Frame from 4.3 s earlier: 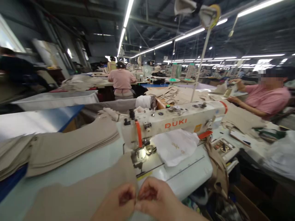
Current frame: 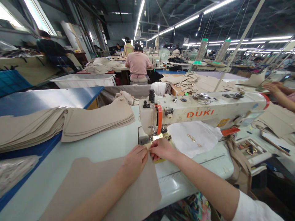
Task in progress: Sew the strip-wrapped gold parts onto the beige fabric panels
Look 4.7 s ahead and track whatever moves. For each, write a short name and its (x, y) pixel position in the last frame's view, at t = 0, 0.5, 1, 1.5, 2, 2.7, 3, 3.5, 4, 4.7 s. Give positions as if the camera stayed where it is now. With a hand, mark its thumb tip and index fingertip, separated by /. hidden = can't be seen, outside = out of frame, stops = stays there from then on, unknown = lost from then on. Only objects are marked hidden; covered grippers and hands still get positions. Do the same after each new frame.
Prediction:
beige fabric panel: (105, 189) (106, 189) (105, 188) (106, 187) (106, 186) (105, 187) (104, 188) (112, 175) (113, 169) (112, 170)
short beige strip: (150, 150) (151, 151) (150, 151) (150, 152) (151, 151) (151, 152) (150, 151) (152, 144) stops
left hand: (147, 152)/(149, 158) (147, 151)/(148, 157) (147, 152)/(149, 157) (147, 151)/(149, 157) (150, 151)/(151, 156) (150, 152)/(151, 155) (149, 153)/(152, 154) (151, 145)/(154, 147) (151, 142)/(153, 144) (151, 144)/(153, 142)
right hand: (151, 151)/(149, 154) (154, 155)/(153, 157) (159, 163)/(157, 162) (152, 167)/(153, 167) (152, 167)/(152, 168) (152, 164)/(151, 163) (152, 161)/(151, 161) (153, 153)/(154, 153) (153, 149)/(153, 148) (153, 152)/(153, 151)

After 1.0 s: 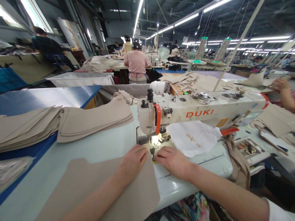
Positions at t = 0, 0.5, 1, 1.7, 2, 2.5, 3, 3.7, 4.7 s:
beige fabric panel: (102, 190) (103, 189) (102, 188) (102, 188) (101, 190) (109, 176) (110, 170) (109, 171) (108, 170)
short beige strip: (149, 152) (149, 152) (150, 151) (150, 152) (149, 151) (151, 144) stops
left hand: (145, 152)/(148, 157) (146, 152)/(148, 157) (148, 151)/(150, 156) (148, 152)/(150, 156) (147, 153)/(150, 154) (150, 145)/(153, 147) (150, 142)/(152, 144) (150, 144)/(151, 142) (147, 145)/(151, 143)
right hand: (158, 164)/(155, 162) (150, 167)/(151, 167) (151, 168)/(151, 168) (150, 165)/(149, 164) (150, 161)/(150, 161) (152, 153)/(152, 153) (152, 149)/(152, 148) (152, 153)/(151, 151) (152, 152)/(152, 150)

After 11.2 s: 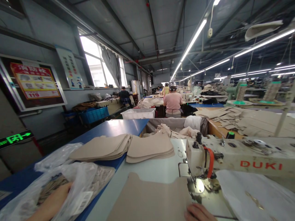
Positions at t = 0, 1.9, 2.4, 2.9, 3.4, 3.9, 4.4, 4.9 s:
small gold ring: hidden hidden (269, 210) (252, 219) (209, 220) (203, 220) outside outside
short beige strip: hidden hidden hidden (208, 219) (204, 219) (200, 218) outside outside

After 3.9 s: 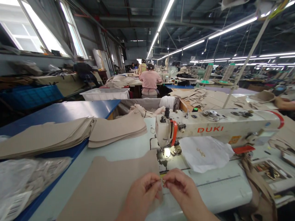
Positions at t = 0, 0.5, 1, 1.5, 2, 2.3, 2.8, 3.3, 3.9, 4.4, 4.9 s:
beige fabric panel: (111, 185) (111, 185) (111, 185) (111, 185) (111, 185) (111, 185) (111, 185) (114, 187) (118, 193) (119, 194) (121, 190)
small gold ring: (164, 181) (163, 185) (163, 190) (161, 192) (165, 186) (164, 184) (162, 184) (169, 177) (158, 163) (158, 162) hidden
short beige strip: (162, 180) (158, 186) (160, 193) (162, 194) (165, 188) (166, 185) (165, 185) (171, 178) (160, 163) stops
left hand: (161, 184)/(162, 188) (156, 174)/(158, 179) (164, 193)/(159, 191) (159, 197)/(157, 194) (164, 190)/(160, 187) (163, 188)/(160, 188) (162, 189)/(158, 187) (152, 165)/(154, 159) (155, 166)/(158, 168) (156, 163)/(158, 168) (157, 162)/(159, 168)
right hand: (167, 185)/(162, 185) (162, 186)/(164, 185) (163, 189)/(165, 188) (165, 196)/(166, 198) (166, 189)/(169, 193) (167, 186)/(169, 184) (167, 188)/(167, 192) (169, 178)/(170, 180) (158, 165)/(160, 168) (162, 165)/(159, 168) (169, 190)/(163, 184)

